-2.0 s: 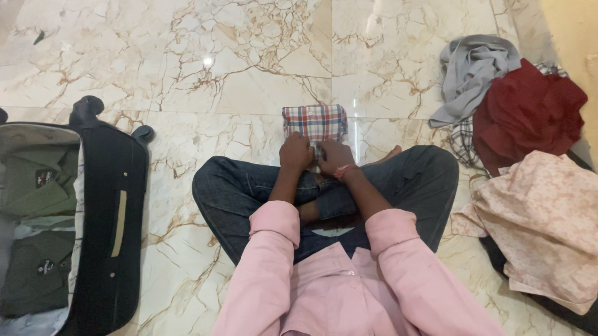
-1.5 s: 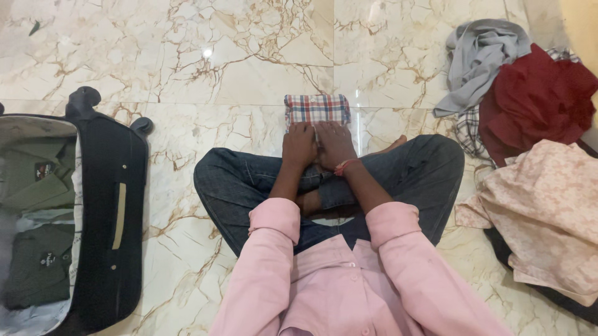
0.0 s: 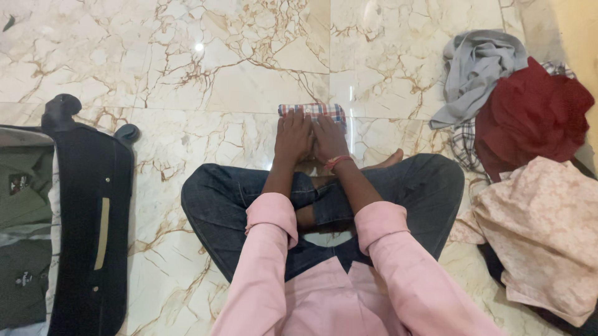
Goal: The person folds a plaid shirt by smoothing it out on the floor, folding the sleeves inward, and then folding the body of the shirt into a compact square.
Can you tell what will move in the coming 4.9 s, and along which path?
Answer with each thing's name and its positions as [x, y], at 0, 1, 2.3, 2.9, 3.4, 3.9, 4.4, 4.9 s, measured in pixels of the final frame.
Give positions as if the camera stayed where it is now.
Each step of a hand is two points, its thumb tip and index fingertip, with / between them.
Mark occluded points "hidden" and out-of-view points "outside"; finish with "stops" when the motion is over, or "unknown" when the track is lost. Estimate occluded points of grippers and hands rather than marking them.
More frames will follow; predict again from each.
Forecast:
red, white and blue plaid shirt: [312, 131] [308, 129] [317, 113] [312, 117] stops
left hand: [312, 136]/[308, 114] [289, 118]/[278, 106] [286, 113]/[286, 115] [290, 116]/[289, 116] [293, 119]/[288, 120] [291, 119]/[286, 117] [292, 126]/[288, 117] [293, 125]/[287, 117]
right hand: [316, 140]/[313, 122] [295, 144]/[302, 117] [335, 132]/[341, 125] [328, 132]/[342, 125] [327, 126]/[339, 122] [337, 112]/[336, 122] [333, 115]/[351, 109] [337, 114]/[348, 104]

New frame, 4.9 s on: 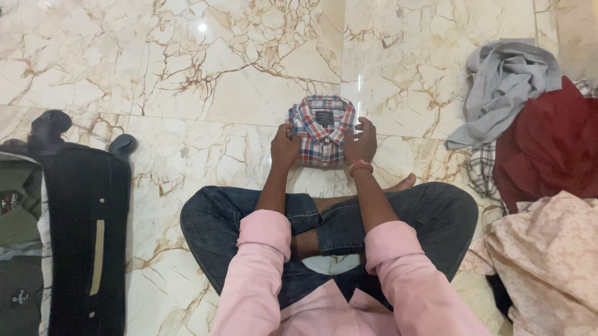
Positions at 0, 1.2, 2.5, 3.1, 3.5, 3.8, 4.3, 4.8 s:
left hand: [298, 137]/[292, 127] [313, 122]/[304, 123] [319, 133]/[310, 109] [320, 139]/[309, 116] [320, 139]/[309, 115] [320, 140]/[308, 116] [319, 142]/[306, 120] [304, 134]/[275, 122]
right hand: [346, 129]/[358, 119] [352, 118]/[355, 113] [327, 131]/[338, 105] [327, 132]/[338, 112] [324, 131]/[337, 111] [323, 133]/[338, 110] [336, 123]/[352, 109] [335, 129]/[354, 129]

